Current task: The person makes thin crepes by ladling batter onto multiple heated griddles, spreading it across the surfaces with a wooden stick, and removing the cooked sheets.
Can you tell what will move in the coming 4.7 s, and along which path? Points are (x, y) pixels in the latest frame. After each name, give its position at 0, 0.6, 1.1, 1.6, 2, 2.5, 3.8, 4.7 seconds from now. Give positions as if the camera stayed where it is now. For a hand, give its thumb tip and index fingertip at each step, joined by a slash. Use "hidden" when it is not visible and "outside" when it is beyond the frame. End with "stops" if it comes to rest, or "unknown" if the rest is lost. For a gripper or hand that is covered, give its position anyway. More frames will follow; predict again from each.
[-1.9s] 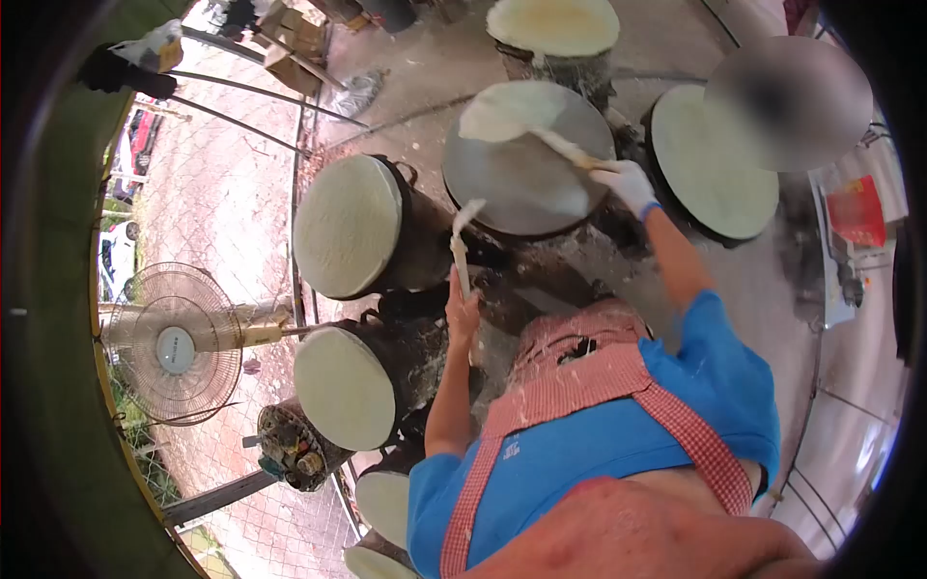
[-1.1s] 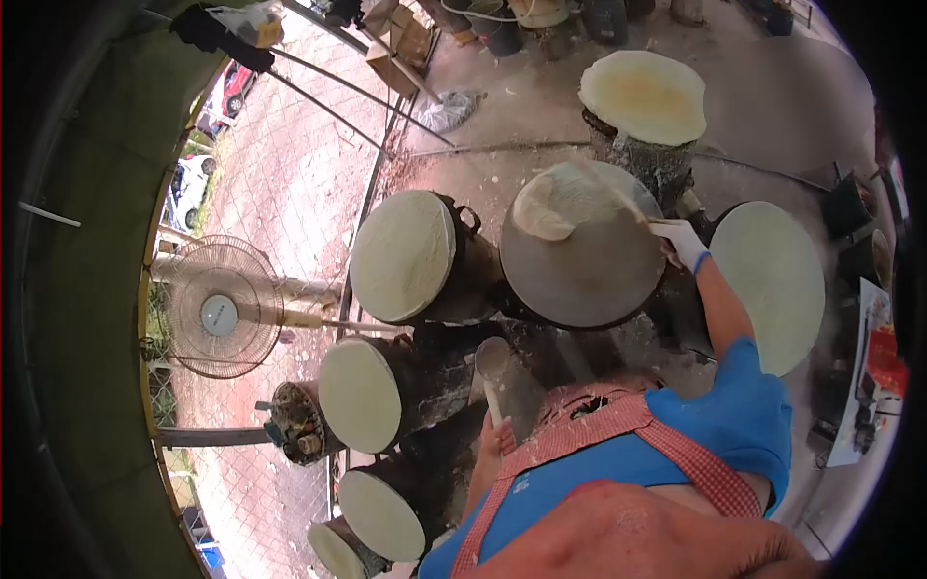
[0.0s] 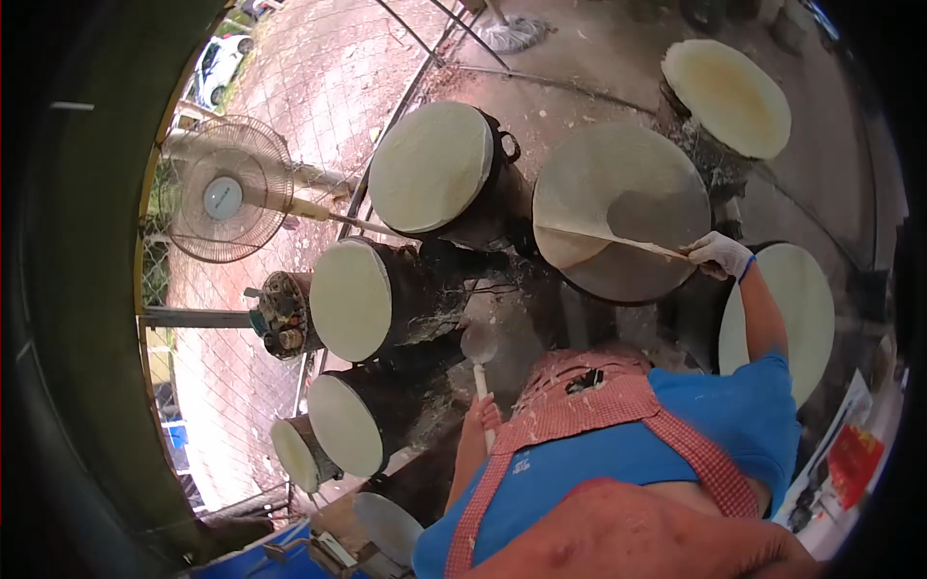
metal ladle with pale handle: (479, 376) (476, 394) (449, 381) (415, 396) (418, 399) (458, 388) (458, 372) (565, 260)
long flat wooden stick: (623, 240) (619, 181) (683, 287) (614, 308) (624, 288) (604, 312) (636, 276) (649, 307)
left hand: (489, 392)/(485, 395) (483, 409)/(479, 419) (447, 398)/(441, 411) (408, 428)/(423, 404) (416, 431)/(427, 411) (454, 407)/(468, 399) (454, 384)/(445, 395) (582, 277)/(575, 270)
right hand: (694, 259)/(688, 260) (674, 207)/(661, 200) (698, 394)/(702, 386) (606, 367)/(613, 359) (620, 338)/(626, 333) (618, 361)/(625, 353) (643, 339)/(648, 328) (652, 349)/(661, 345)

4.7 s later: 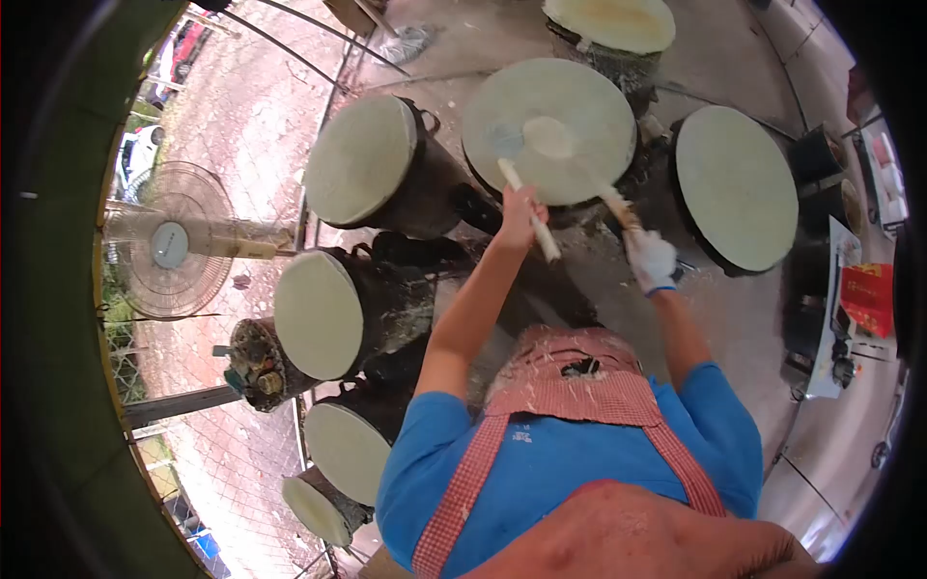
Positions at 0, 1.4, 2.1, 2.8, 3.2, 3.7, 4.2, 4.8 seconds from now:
metal ladle with pale handle: (511, 175) (393, 354) (453, 417) (461, 458) (477, 506) (480, 537) (460, 554) (540, 578)
long flat wooden stick: (608, 195) (372, 249) (366, 373) (216, 315) (235, 443) hidden hidden outside
thin round crepe: (317, 316) (317, 316) (317, 316) (250, 324) (235, 382) (279, 528) (319, 510) (317, 513)
left hand: (534, 184)/(525, 182) (398, 357)/(405, 359) (462, 422)/(467, 421) (471, 463)/(469, 453) (486, 508)/(483, 500) (491, 537)/(482, 533) (468, 556)/(458, 550) (539, 572)/(539, 572)
right hand: (629, 233)/(636, 227) (425, 236)/(421, 218) (369, 312)/(350, 314) (218, 298)/(215, 295) (204, 413)/(201, 409) (242, 532)/(242, 528) (311, 484)/(314, 476) (393, 555)/(391, 549)

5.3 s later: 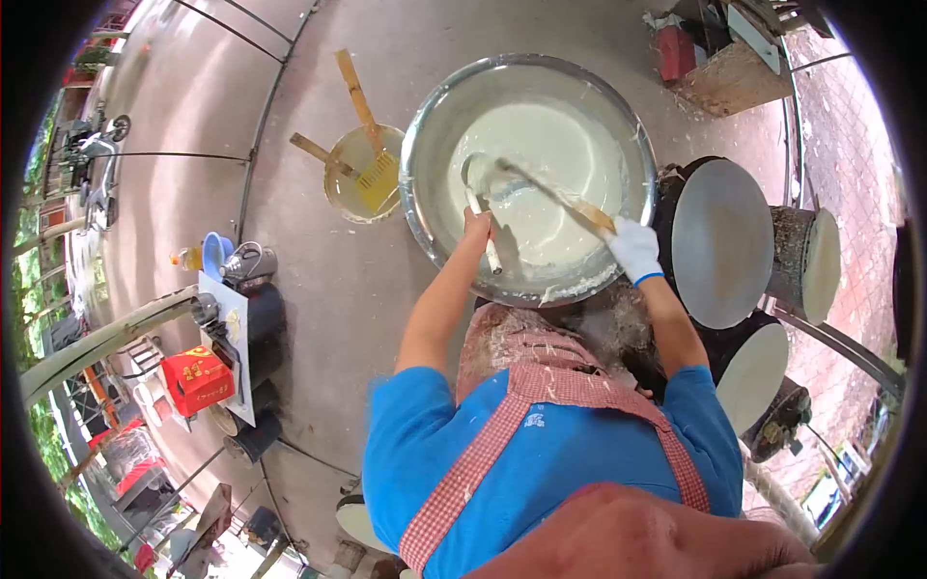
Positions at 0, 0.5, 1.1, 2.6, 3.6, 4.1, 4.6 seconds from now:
metal ladle with pale handle: (477, 206) (508, 172) (525, 126) (757, 223) (649, 234) (592, 258) (572, 302)
long flat wooden stick: (562, 198) (573, 209) (650, 165) (752, 287) (746, 261) (770, 302) (753, 260)
left hand: (489, 213)/(479, 210) (517, 185)/(512, 183) (532, 198)/(513, 154) (736, 240)/(758, 219) (614, 267)/(637, 234) (582, 297)/(579, 256) (574, 344)/(565, 317)
right hand: (601, 232)/(615, 232) (607, 269)/(617, 265) (658, 281)/(660, 257) (722, 336)/(723, 331) (724, 313)/(720, 305) (757, 324)/(750, 320) (754, 307)/(748, 297)

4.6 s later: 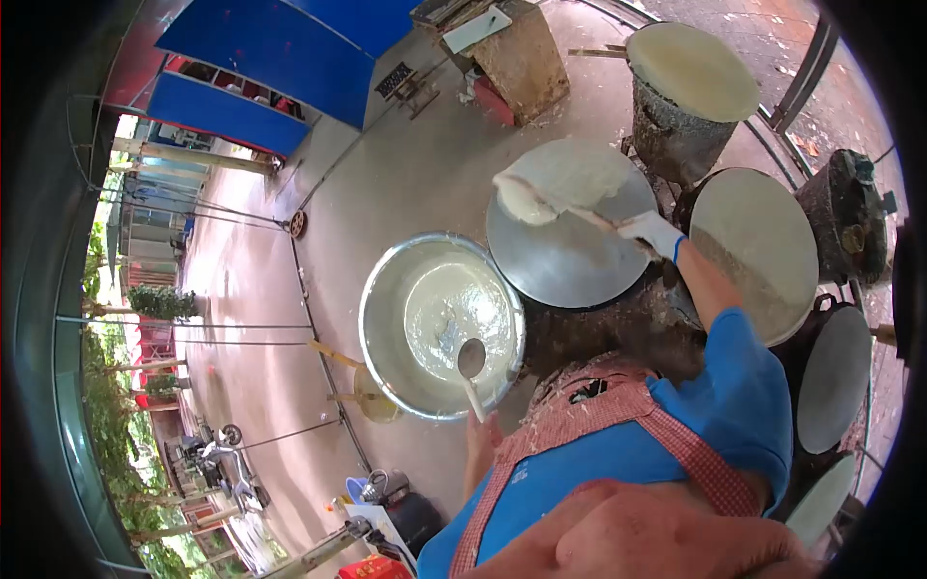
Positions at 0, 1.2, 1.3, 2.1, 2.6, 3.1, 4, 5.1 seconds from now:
metal ladle with pale handle: (471, 391) (475, 438) (470, 441) (432, 447) (437, 446) (458, 431) (469, 418) (499, 326)
long flat wooden stick: (572, 208) (549, 205) (546, 247) (602, 329) (611, 300) (569, 307) (598, 264) (647, 257)
left hand: (494, 414)/(481, 401) (495, 450)/(489, 448) (490, 454)/(483, 451) (441, 463)/(436, 453) (451, 466)/(447, 466) (470, 448)/(465, 446) (478, 435)/(475, 437) (505, 325)/(497, 339)
right hand: (622, 231)/(617, 228) (611, 207)/(602, 201) (614, 230)/(605, 227) (613, 382)/(621, 374) (616, 339)/(622, 329) (605, 356)/(613, 347) (610, 295)/(616, 285) (671, 312)/(679, 310)

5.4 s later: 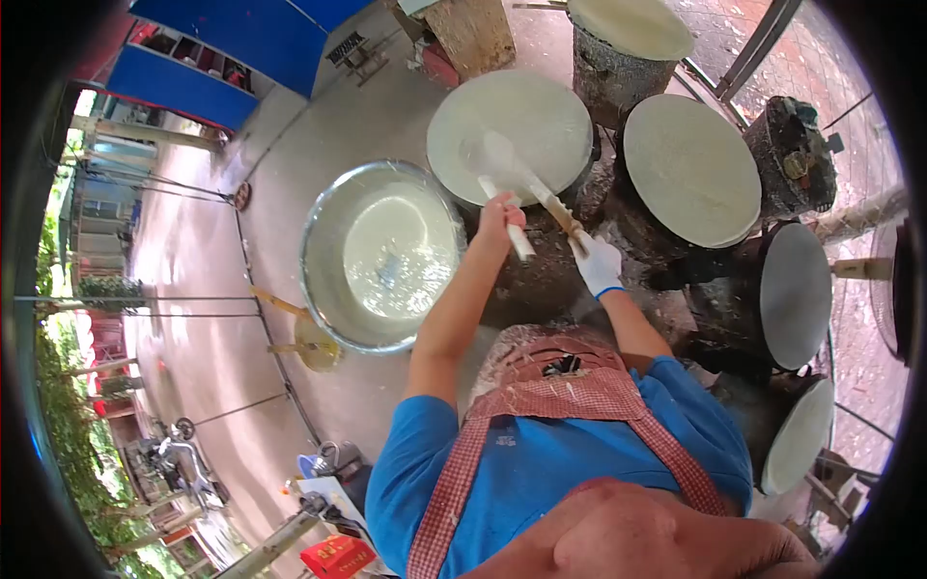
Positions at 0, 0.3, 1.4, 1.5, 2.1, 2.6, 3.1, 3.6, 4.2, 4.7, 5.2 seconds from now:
metal ladle with pale handle: (492, 194) (440, 270) (375, 269) (360, 262) (187, 270) (442, 272) (786, 337) (819, 271) (747, 249) (744, 251) (722, 281)
long flat wooden stick: (543, 194) (492, 207) (397, 255) (395, 255) (283, 190) (547, 299) (766, 442) (814, 368) (816, 351) (809, 306) (813, 320)
left hand: (498, 193)/(494, 202) (440, 275)/(444, 275) (379, 269)/(378, 271) (367, 266)/(367, 272) (202, 283)/(205, 278) (430, 293)/(434, 313) (775, 343)/(779, 345) (797, 277)/(815, 265) (726, 269)/(740, 245) (720, 267)/(741, 246) (709, 314)/(713, 278)
right hand: (577, 243)/(582, 234) (549, 253)/(553, 229) (420, 263)/(434, 256) (427, 274)/(441, 265) (364, 242)/(370, 225) (577, 371)/(577, 363) (724, 489)/(722, 487) (784, 403)/(791, 399) (802, 371)/(802, 368) (789, 343)/(788, 338) (804, 369)/(801, 362)

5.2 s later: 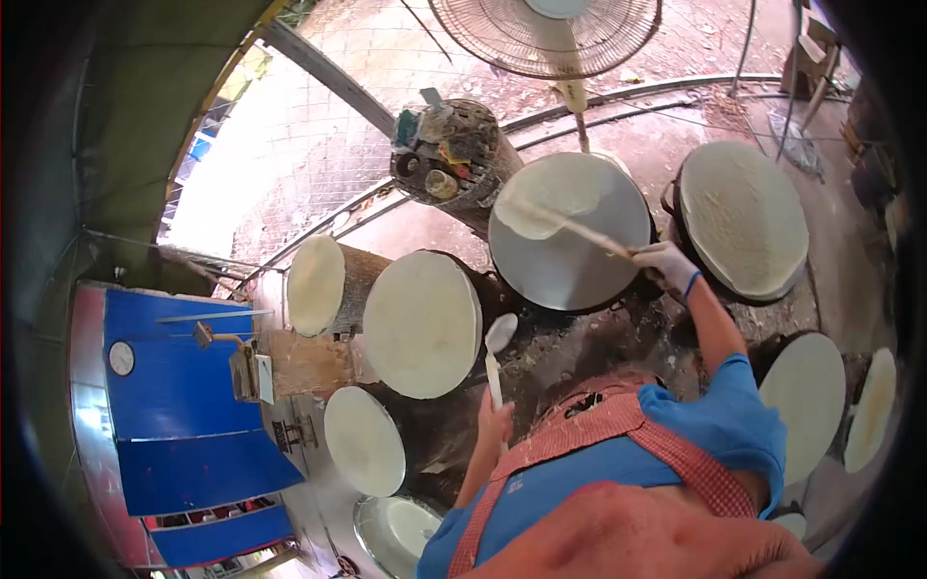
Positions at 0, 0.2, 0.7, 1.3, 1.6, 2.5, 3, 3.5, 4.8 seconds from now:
metal ladle with pale handle: (492, 373) (507, 384) (504, 406) (505, 428) (496, 435) (465, 457) (478, 453) (507, 419) (496, 424)
long flat wooden stick: (582, 232) (563, 212) (566, 243) (570, 228) (600, 278) (569, 335) (619, 305) (626, 236) (634, 203)
left hand: (511, 403)/(489, 379) (523, 415)/(505, 394) (526, 432)/(514, 420) (525, 447)/(514, 438) (514, 456)/(506, 449) (471, 483)/(470, 472) (483, 481)/(488, 463) (509, 453)/(514, 432) (496, 440)/(503, 428)
right hand: (636, 257)/(630, 252) (622, 233)/(618, 234) (633, 253)/(627, 253) (623, 226)/(615, 225) (680, 278)/(672, 276) (585, 365)/(589, 354) (629, 341)/(635, 332) (643, 286)/(648, 275) (660, 259)/(661, 251)

